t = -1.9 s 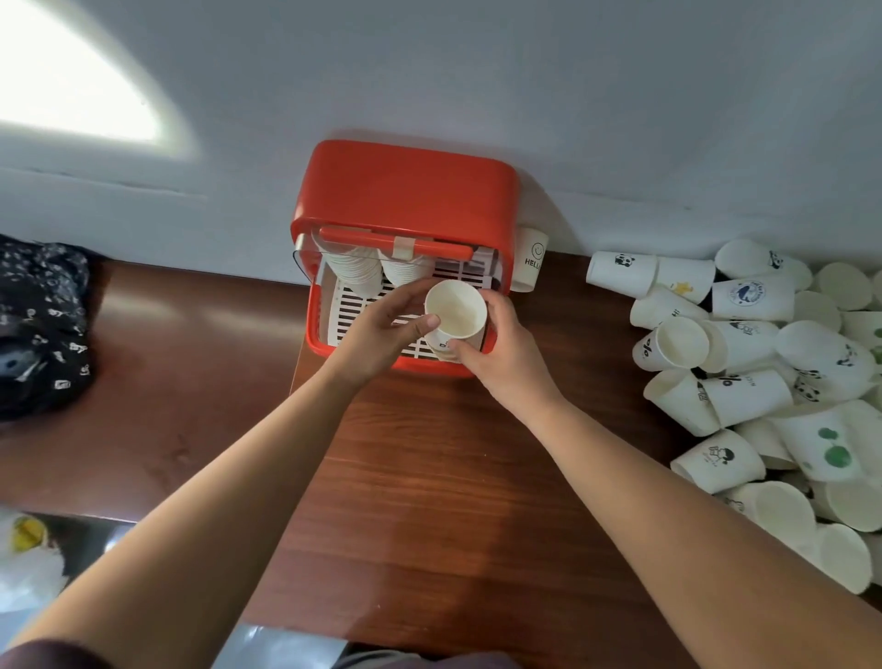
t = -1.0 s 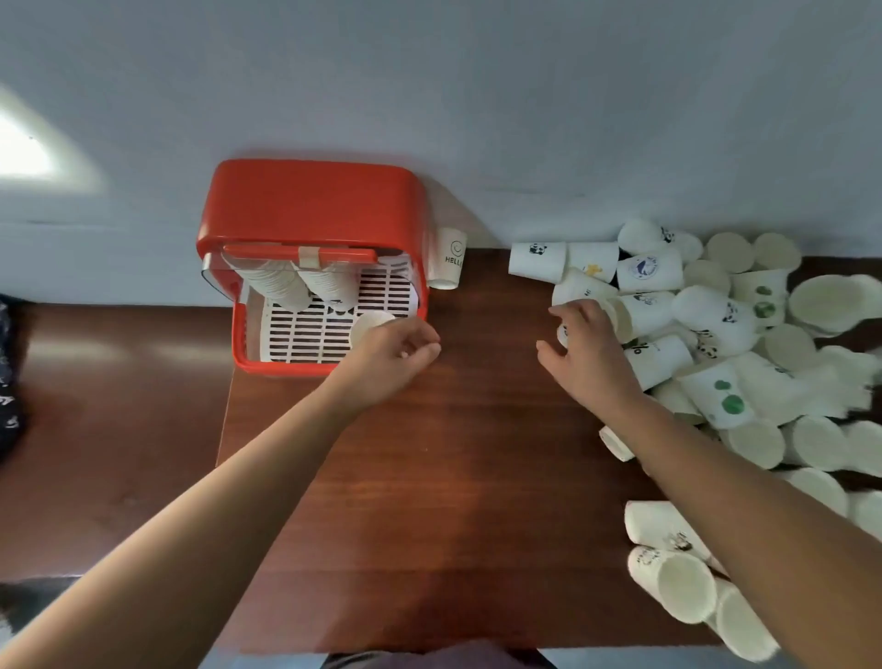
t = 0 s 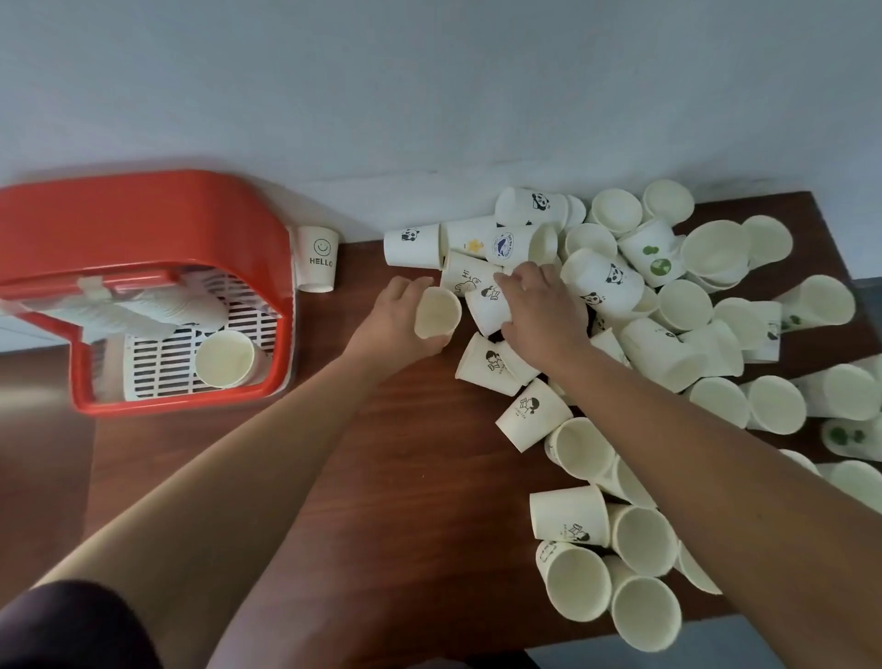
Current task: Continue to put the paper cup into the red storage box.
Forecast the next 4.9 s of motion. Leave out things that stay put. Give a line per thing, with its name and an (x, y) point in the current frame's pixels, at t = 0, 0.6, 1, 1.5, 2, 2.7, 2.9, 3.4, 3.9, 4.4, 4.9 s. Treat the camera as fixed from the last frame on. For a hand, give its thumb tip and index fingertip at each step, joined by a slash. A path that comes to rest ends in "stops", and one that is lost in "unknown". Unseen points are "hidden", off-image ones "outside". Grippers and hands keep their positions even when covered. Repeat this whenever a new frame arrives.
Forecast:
white paper cup with black print: (437, 313) (292, 365) (170, 349) (224, 357) (181, 379) hidden hidden hidden hidden hidden hidden
white paper cup with small print: (489, 306) (415, 310) (305, 345) (274, 349) (168, 336) (226, 356) (226, 356) (226, 356) (226, 356) (226, 356) hidden
paper cup with cartoon figure: (489, 364) (489, 364) (489, 364) (489, 364) (489, 364) (489, 364) (489, 364) (478, 377) (393, 359) (140, 368) (222, 354)
paper cup with percent sign: (521, 359) (521, 359) (521, 359) (521, 359) (521, 359) (521, 359) (521, 359) (512, 357) (481, 357) (296, 368) (261, 350)
left hand: (447, 338)/(429, 279) (294, 392)/(264, 340) (191, 368)/(134, 328) (226, 379)/(187, 321) (146, 352)/(142, 315) (192, 378)/(177, 345) (251, 414)/(256, 399) (452, 408)/(459, 344) (385, 385)/(368, 332) (165, 377)/(121, 339) (236, 379)/(204, 325)
right hand: (516, 323)/(506, 280) (426, 338)/(431, 292) (300, 377)/(323, 327) (260, 363)/(291, 320) (157, 353)/(185, 313) (251, 369)/(273, 335) (369, 385)/(379, 357) (526, 374)/(516, 321) (482, 375)/(481, 328) (285, 352)/(304, 335) (253, 355)/(278, 311)

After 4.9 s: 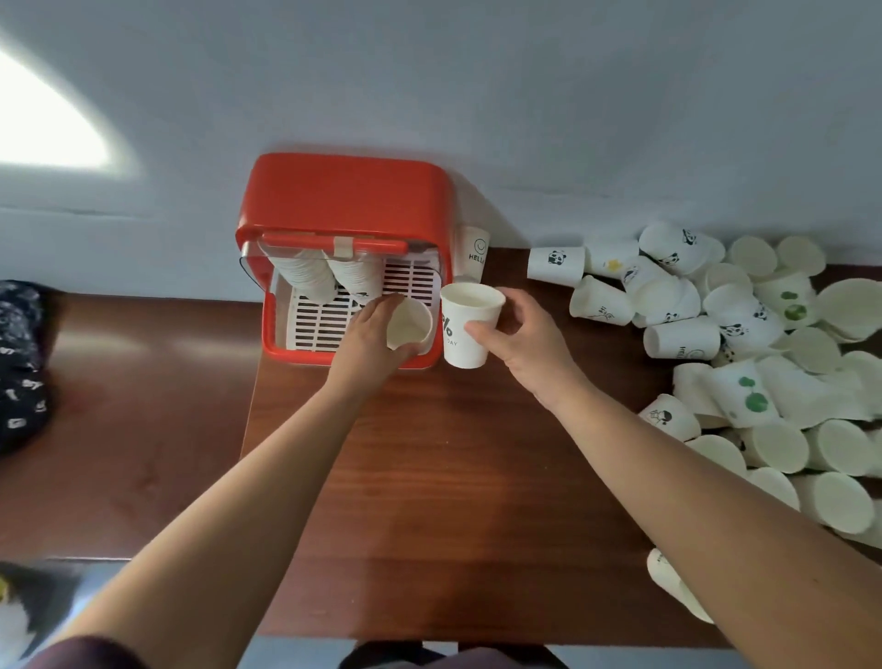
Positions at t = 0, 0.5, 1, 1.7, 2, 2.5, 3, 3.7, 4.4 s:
paper cup with cartoon figure: (408, 324) (398, 339) hidden hidden hidden hidden hidden hidden hidden
paper cup with percent sign: (470, 323) (403, 302) (397, 325) (402, 315) (402, 315) (402, 315) (402, 315) hidden hidden
paper cup with panda print: (555, 265) (555, 265) (555, 265) (555, 265) (568, 264) (540, 299) (432, 346) (403, 320) (411, 334)
paper cup with black lettering: (601, 301) (601, 301) (601, 301) (592, 301) (587, 302) (569, 331) (510, 350) (472, 322) (398, 302)
left hand: (419, 347)/(396, 297) (388, 317)/(381, 277) (390, 337)/(379, 298) (560, 304)/(554, 284) (571, 282)/(565, 241) (552, 314)/(537, 277) (447, 346)/(422, 308) (415, 348)/(381, 292) (398, 322)/(376, 272)
right hand: (469, 326)/(486, 293) (397, 334)/(417, 287) (408, 344)/(412, 308) (611, 325)/(614, 293) (603, 328)/(607, 292) (583, 347)/(590, 313) (516, 353)/(528, 322) (468, 327)/(488, 295) (397, 332)/(414, 291)

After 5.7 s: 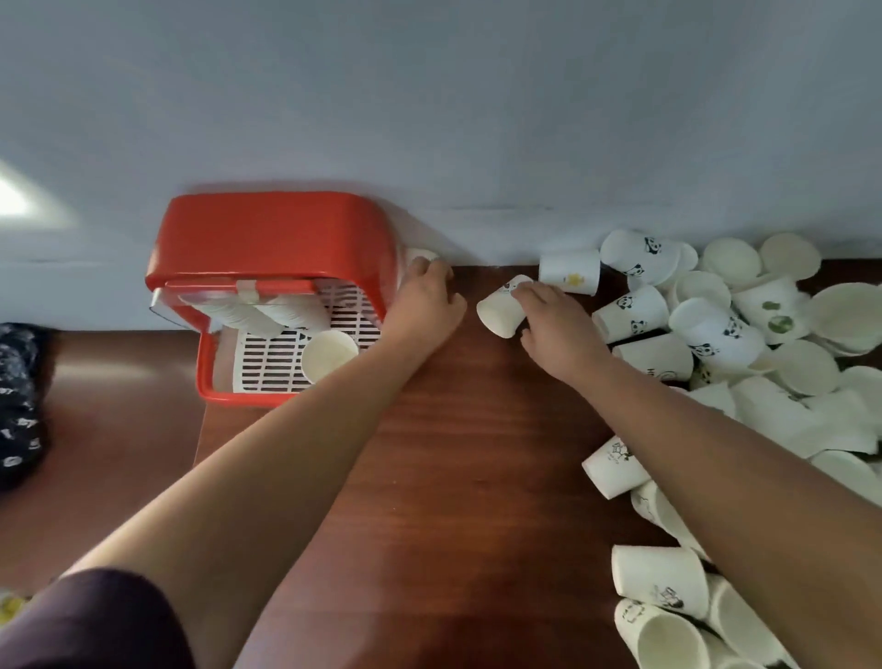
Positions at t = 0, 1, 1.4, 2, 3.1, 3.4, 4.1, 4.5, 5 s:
HELLO smiley paper cup: (420, 262) (450, 298) (353, 349) (351, 354) hidden hidden hidden hidden hidden
paper cup with blue logo: (504, 306) (508, 315) (446, 344) (385, 348) (334, 351) stops
white paper cup with black text: (661, 637) (661, 637) (661, 637) (661, 637) (661, 637) (661, 637) (661, 637) (661, 633) (624, 616)
plain white paper cup: outside outside outside outside outside outside outside outside (706, 657)
left hand: (452, 299)/(446, 278) (467, 309)/(433, 256) (360, 385)/(319, 324) (337, 392)/(309, 333) (324, 370)/(316, 322) (307, 411)/(305, 378) (604, 565)/(592, 521) outside/(680, 600) outside/(643, 597)
right hand: (532, 331)/(520, 294) (520, 341)/(527, 304) (448, 372)/(474, 326) (381, 367)/(416, 323) (333, 380)/(357, 327) (392, 415)/(425, 371) (729, 630)/(751, 577) outside/(789, 656) outside

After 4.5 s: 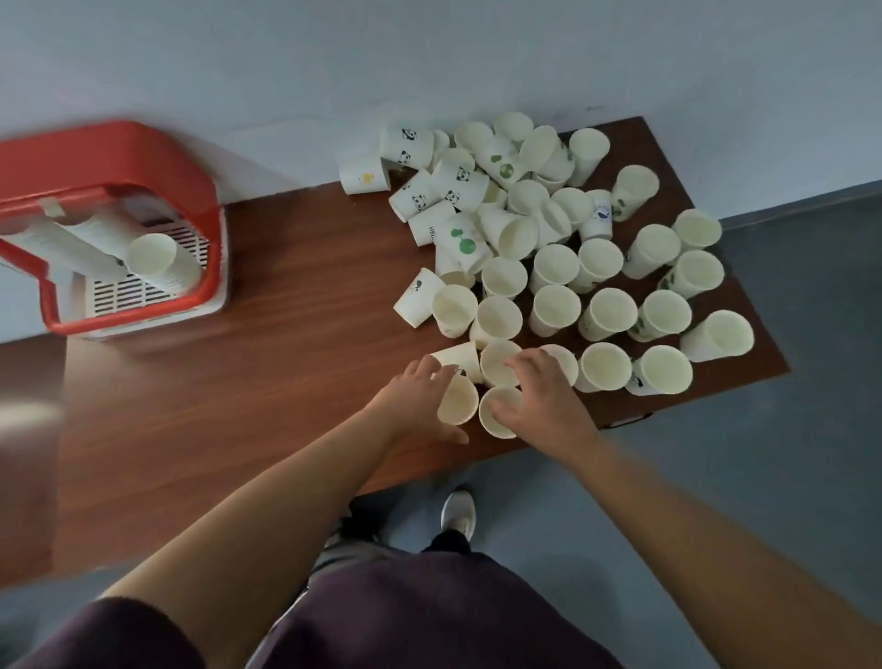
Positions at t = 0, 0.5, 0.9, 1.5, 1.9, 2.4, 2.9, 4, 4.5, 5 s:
white paper cup with black text: (456, 400) (431, 398) (357, 368) (54, 267) (119, 240) (162, 264) hidden hidden hidden hidden
plain white paper cup: (502, 411) (494, 410) (433, 375) (193, 263) (158, 225) (136, 218) (109, 247) (144, 252) stops
paper cup with cartoon girl: (419, 297) (419, 297) (419, 297) (419, 297) (419, 297) (419, 297) (419, 297) (419, 297) (418, 298) (326, 243)
paper cup with green circles: (463, 241) (463, 241) (463, 241) (463, 241) (463, 241) (463, 241) (463, 241) hidden (459, 250) (404, 202)
left hand: (465, 437)/(455, 366) (436, 429)/(430, 372) (369, 392)/(345, 335) (71, 288)/(1, 243) (116, 248)/(79, 202) (154, 284)/(135, 235) (75, 248)/(96, 238) (328, 218)/(322, 213) (431, 300)/(415, 282) (333, 237)/(311, 219)
right hand: (495, 402)/(511, 365) (485, 444)/(499, 394) (425, 390)/(442, 339) (195, 283)/(209, 229) (158, 242)/(178, 191) (134, 229)/(156, 182) (102, 271)/(108, 219) (415, 221)/(428, 196) (449, 254)/(462, 225) (390, 202)/(405, 164)

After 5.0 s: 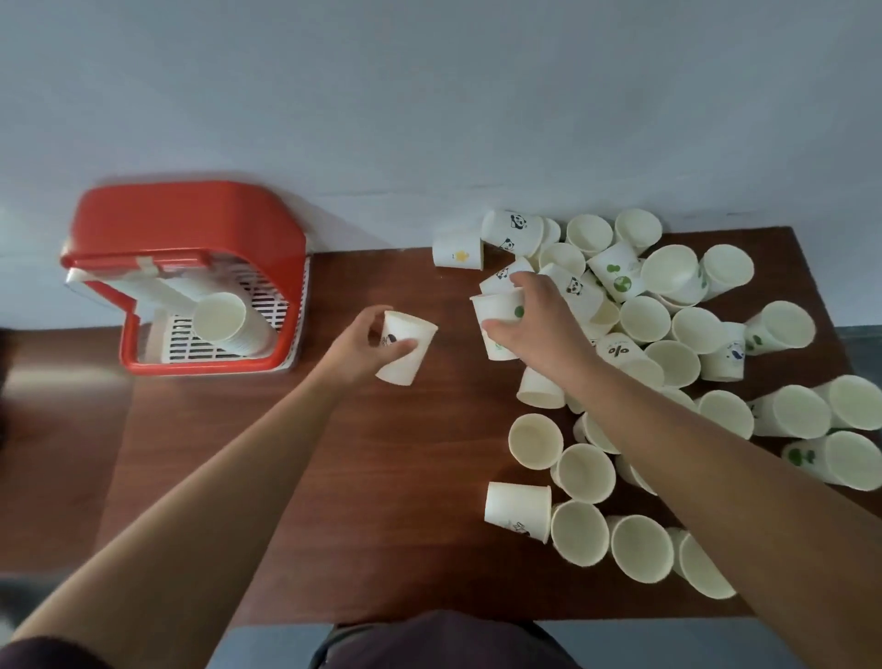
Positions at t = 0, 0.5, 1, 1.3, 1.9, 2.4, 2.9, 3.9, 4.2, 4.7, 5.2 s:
paper cup with cartoon girl: (405, 346) (134, 304) (197, 315) (194, 321) hidden hidden hidden hidden hidden hidden hidden
paper cup with green circles: (502, 323) (293, 319) (248, 305) (194, 294) (195, 325) (224, 308) (227, 276) hidden hidden hidden hidden
stack of nested paper cups: (244, 332) (244, 332) (244, 332) (244, 332) (244, 332) (238, 325) (241, 293) (242, 285) stops
paper cup with yellow star: (458, 251) (458, 251) (458, 251) (458, 251) (458, 251) (458, 251) (458, 251) (458, 251) (458, 251) (467, 260) (394, 268)
paper cup with several pandas: (504, 277) (504, 277) (504, 277) (504, 277) (504, 277) (504, 277) (504, 277) (504, 277) (488, 288) (491, 294) (451, 287)
left hand: (414, 343)/(393, 310) (164, 319)/(126, 286) (221, 337)/(190, 287) (211, 348)/(194, 295) (187, 339)/(201, 321) (202, 333)/(212, 317) (213, 323)/(212, 286) (287, 343)/(296, 345) (391, 261)/(396, 242) (459, 273)/(466, 232) (403, 281)/(386, 241)
right hand: (487, 323)/(511, 276) (281, 319)/(310, 258) (237, 306)/(276, 255) (193, 311)/(224, 253) (192, 345)/(213, 299) (221, 342)/(250, 316) (237, 317)/(252, 285) (381, 301)/(396, 281) (471, 294)/(482, 265) (499, 288)/(489, 278) (440, 297)/(447, 259)

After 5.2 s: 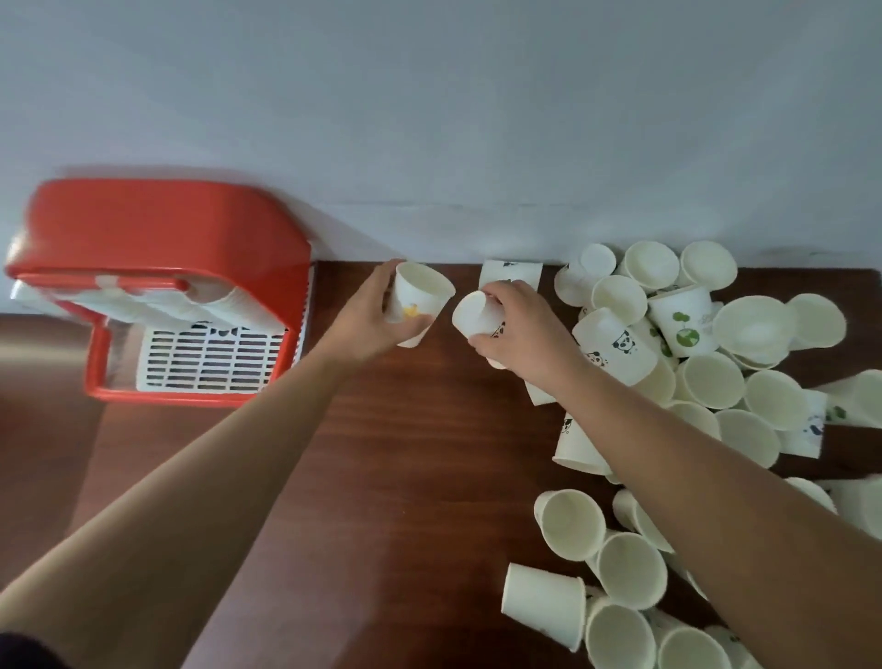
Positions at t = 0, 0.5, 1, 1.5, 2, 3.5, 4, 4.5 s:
paper cup with yellow star: (418, 301) (196, 383) (91, 357) (147, 357) hidden hidden hidden hidden
paper cup with several pandas: (481, 320) (358, 381) (234, 399) (216, 407) (106, 367) (122, 356) (117, 362) (117, 362)
left hand: (429, 319)/(410, 267) (215, 406)/(162, 356) (103, 385)/(55, 331) (153, 387)/(126, 328) (50, 414)/(49, 335) (108, 389)/(89, 333) (236, 421)/(247, 397) (491, 289)/(493, 232)
right hand: (472, 340)/(482, 292) (332, 368)/(361, 331) (194, 380)/(226, 368) (186, 383)/(207, 381) (92, 361)/(118, 356) (111, 375)/(135, 335) (342, 380)/(364, 351) (562, 294)/(596, 246)

